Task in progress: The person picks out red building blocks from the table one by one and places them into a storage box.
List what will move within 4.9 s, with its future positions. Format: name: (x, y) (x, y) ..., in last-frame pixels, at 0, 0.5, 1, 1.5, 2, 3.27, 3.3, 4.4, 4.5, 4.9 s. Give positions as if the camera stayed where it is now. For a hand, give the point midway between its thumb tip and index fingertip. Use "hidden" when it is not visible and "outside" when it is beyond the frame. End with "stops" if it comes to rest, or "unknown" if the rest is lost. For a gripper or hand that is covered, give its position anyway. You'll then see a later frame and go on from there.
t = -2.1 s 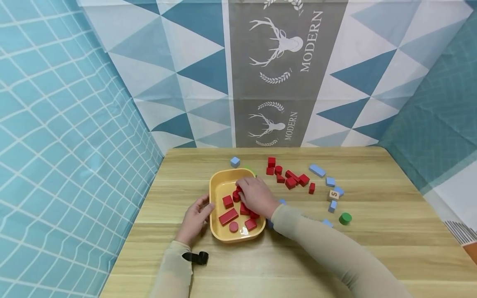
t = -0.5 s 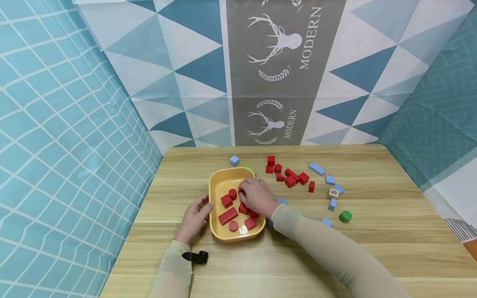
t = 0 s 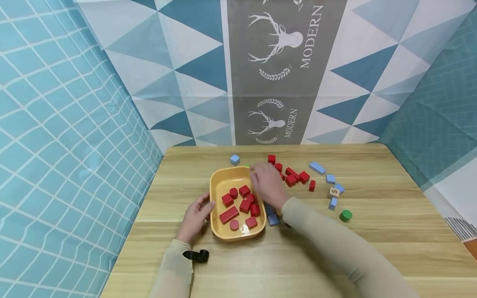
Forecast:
right hand: (248, 172) (273, 171) (268, 177) (235, 200) (232, 208) (231, 206) (231, 206) (262, 166) (274, 160) (286, 180)

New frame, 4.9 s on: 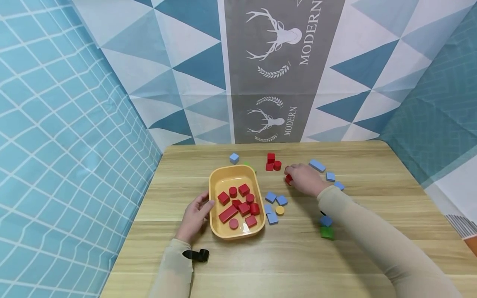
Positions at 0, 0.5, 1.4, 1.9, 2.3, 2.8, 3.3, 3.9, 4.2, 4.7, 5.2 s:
red cube block: (288, 178) (266, 169) (243, 197) (242, 194) stops
long red block: (292, 172) (292, 172) (292, 172) (281, 170) (272, 168) (260, 165) (242, 203) stops
right hand: (285, 179) (260, 173) (236, 190) (275, 167) unknown

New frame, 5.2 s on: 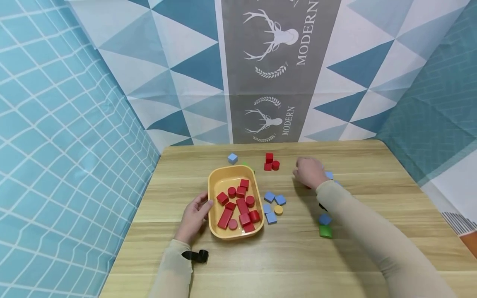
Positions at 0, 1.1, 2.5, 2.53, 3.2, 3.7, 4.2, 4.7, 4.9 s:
small red block: (310, 183) (310, 183) (308, 186) (308, 186) (269, 191) (238, 195) stops
right hand: (291, 170) (230, 200) (305, 178) (306, 180) (251, 187) (235, 202) (233, 209) (247, 173) (266, 166)

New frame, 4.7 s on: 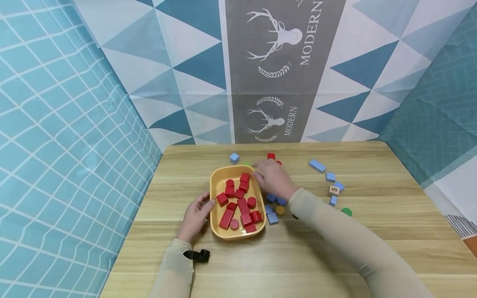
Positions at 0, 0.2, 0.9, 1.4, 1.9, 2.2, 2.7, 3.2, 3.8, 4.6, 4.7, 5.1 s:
red cylinder block: (279, 162) (275, 167) (278, 173) (254, 169) (236, 188) stops
right hand: (250, 173) (268, 167) (276, 176) (249, 172) (230, 191) (231, 194) (228, 194) (231, 196) (233, 196) (232, 196) (232, 196) (234, 185)

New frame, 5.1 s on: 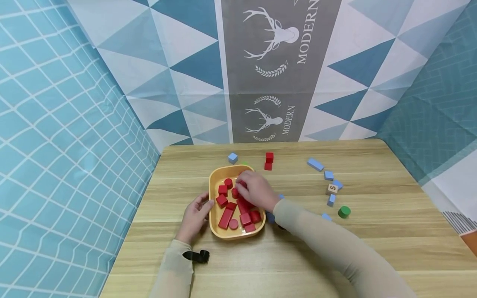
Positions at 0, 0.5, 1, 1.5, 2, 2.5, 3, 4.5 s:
small red block: (268, 166) (267, 168) (266, 175) (241, 176) (231, 197) stops
red cube block: (270, 157) (270, 157) (270, 157) (270, 157) (270, 157) (270, 157) (270, 157) (265, 175)
right hand: (233, 185) (262, 168) (263, 178) (237, 176) (224, 201) (226, 206) (229, 184) (260, 173)

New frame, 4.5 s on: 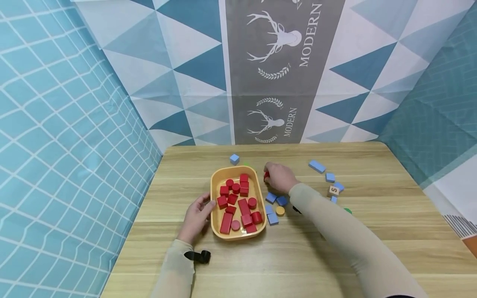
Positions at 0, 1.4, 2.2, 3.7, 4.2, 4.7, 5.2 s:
red cube block: (267, 176) (231, 181) stops
right hand: (262, 174) (229, 182) (230, 187) (232, 192) stops

